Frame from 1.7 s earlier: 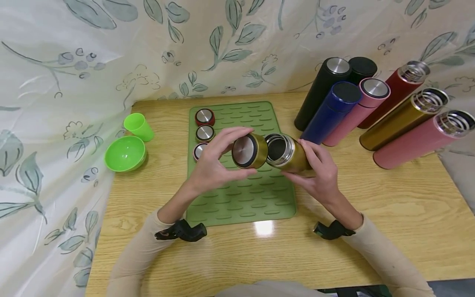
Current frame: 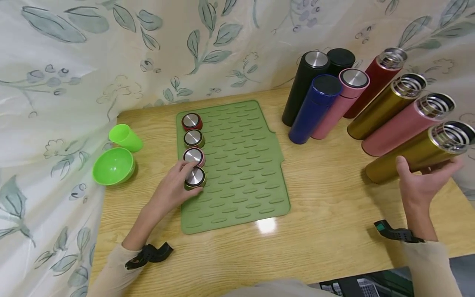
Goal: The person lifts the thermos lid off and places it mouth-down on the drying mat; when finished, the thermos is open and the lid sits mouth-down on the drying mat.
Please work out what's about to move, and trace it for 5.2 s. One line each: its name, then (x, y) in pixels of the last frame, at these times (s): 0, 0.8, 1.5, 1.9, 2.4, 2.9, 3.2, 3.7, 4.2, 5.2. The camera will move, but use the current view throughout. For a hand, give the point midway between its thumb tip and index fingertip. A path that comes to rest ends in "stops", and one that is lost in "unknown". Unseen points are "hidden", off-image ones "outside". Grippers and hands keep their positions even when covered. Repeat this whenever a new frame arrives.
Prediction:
gold thermos body: (416, 154) (419, 148) (417, 143) stops
gold lid with steel top: (194, 177) (192, 180) (192, 180) (192, 179) (194, 178) (194, 174) (195, 171) (194, 166) (190, 168) (190, 168)
gold lid with steel top: (194, 139) (194, 139) (194, 139) (194, 139) (193, 138) (192, 135) (193, 132) (192, 129) stops
pink lid with steel top: (194, 157) (194, 157) (194, 157) (194, 157) (193, 156) (193, 152) (193, 150) (191, 146) stops
left hand: (202, 177) (202, 178) (202, 179) (203, 178) (204, 177) (203, 173) (203, 171) (203, 166) (187, 159) (180, 150)
right hand: (425, 152) (429, 145) (425, 141) (424, 140) (433, 147) (443, 155) (402, 147) (369, 126) (361, 109) (340, 108)

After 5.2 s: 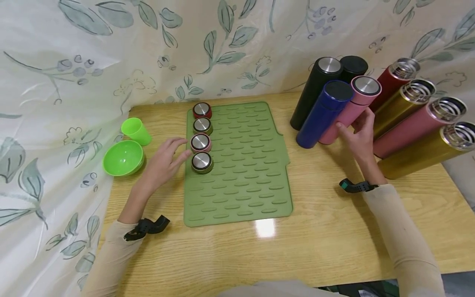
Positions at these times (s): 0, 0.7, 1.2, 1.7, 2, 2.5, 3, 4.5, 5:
pink thermos body: (347, 116) (359, 116) (357, 137) (290, 188) (293, 197) (295, 200) (282, 166) (279, 168) (289, 185)
pink lid with steel top: (365, 89) (382, 89) (374, 112) (269, 176) (265, 178) (263, 178) (255, 159) (252, 151) (259, 155)
left hand: (190, 146) (193, 143) (210, 143) (262, 178) (265, 191) (267, 188) (262, 166) (260, 154) (261, 154)
right hand: (350, 113) (359, 114) (352, 139) (291, 185) (290, 190) (289, 192) (280, 169) (276, 170) (283, 178)

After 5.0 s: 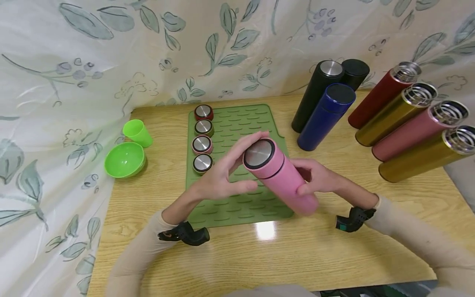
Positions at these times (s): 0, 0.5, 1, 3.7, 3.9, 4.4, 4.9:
pink thermos body: (292, 187) (291, 178) (297, 181) (428, 179) (417, 165) (387, 134) (369, 109)
pink lid with steel top: (263, 158) (259, 172) (265, 176) (202, 197) (202, 195) (199, 193) (198, 192)
left hand: (265, 157) (263, 172) (266, 176) (208, 198) (207, 196) (204, 194) (204, 192)
right hand: (286, 180) (286, 180) (292, 184) (439, 175) (420, 163) (390, 133) (373, 106)

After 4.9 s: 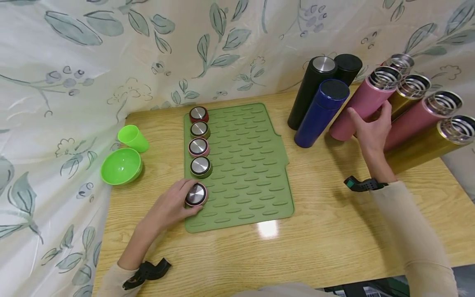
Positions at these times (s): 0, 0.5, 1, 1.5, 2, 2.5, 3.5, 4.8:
pink thermos body: (364, 104) (359, 97) (361, 92) (360, 92) (359, 91) (359, 90) (362, 94) (362, 94)
pink lid with steel top: (196, 195) (194, 192) (202, 191) (203, 191) (200, 192) (200, 193) (202, 193) (207, 197)
blue thermos body: (318, 118) (318, 118) (318, 118) (318, 118) (318, 118) (318, 118) (318, 118) (325, 128)
blue lid with black top: (333, 93) (333, 93) (333, 93) (333, 93) (333, 93) (333, 93) (333, 93) (341, 101)
left hand: (201, 195) (200, 192) (206, 190) (206, 191) (206, 191) (206, 191) (206, 189) (196, 179)
right hand: (367, 101) (360, 94) (360, 90) (357, 90) (358, 90) (358, 95) (328, 113) (328, 122)

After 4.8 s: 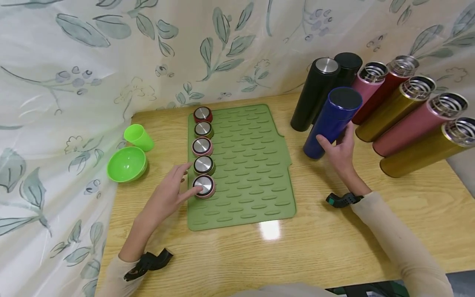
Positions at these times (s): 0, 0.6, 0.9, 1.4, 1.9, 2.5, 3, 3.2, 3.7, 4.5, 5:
blue thermos body: (328, 129) (300, 146) (288, 168) (297, 196) (295, 194) (284, 167) (297, 194) (293, 184) (292, 175) (297, 179) (294, 169)
blue lid with black top: (344, 102) (294, 115) (269, 145) (267, 172) (266, 171) (259, 154) (271, 169) (269, 166) (270, 160) (269, 177) (267, 161)
left hand: (198, 177) (225, 134) (265, 138) (275, 186) (278, 186) (275, 158) (273, 173) (272, 170) (269, 164) (272, 179) (268, 163)
right hand: (330, 123) (302, 136) (289, 160) (292, 184) (289, 186) (279, 167) (294, 187) (287, 180) (285, 174) (288, 181) (285, 170)

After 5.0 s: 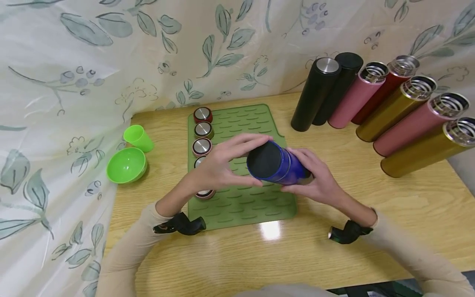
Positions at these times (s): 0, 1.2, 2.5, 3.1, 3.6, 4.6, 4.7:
blue thermos body: (295, 169) (296, 174) (290, 166) (294, 176) (290, 175) (353, 124) (354, 124)
blue lid with black top: (267, 162) (269, 176) (264, 169) (266, 179) (261, 175) (200, 209) (201, 210)
left hand: (268, 164) (272, 178) (269, 174) (267, 181) (263, 178) (204, 211) (205, 213)
right hand: (285, 171) (287, 177) (282, 170) (285, 180) (285, 176) (356, 120) (358, 119)

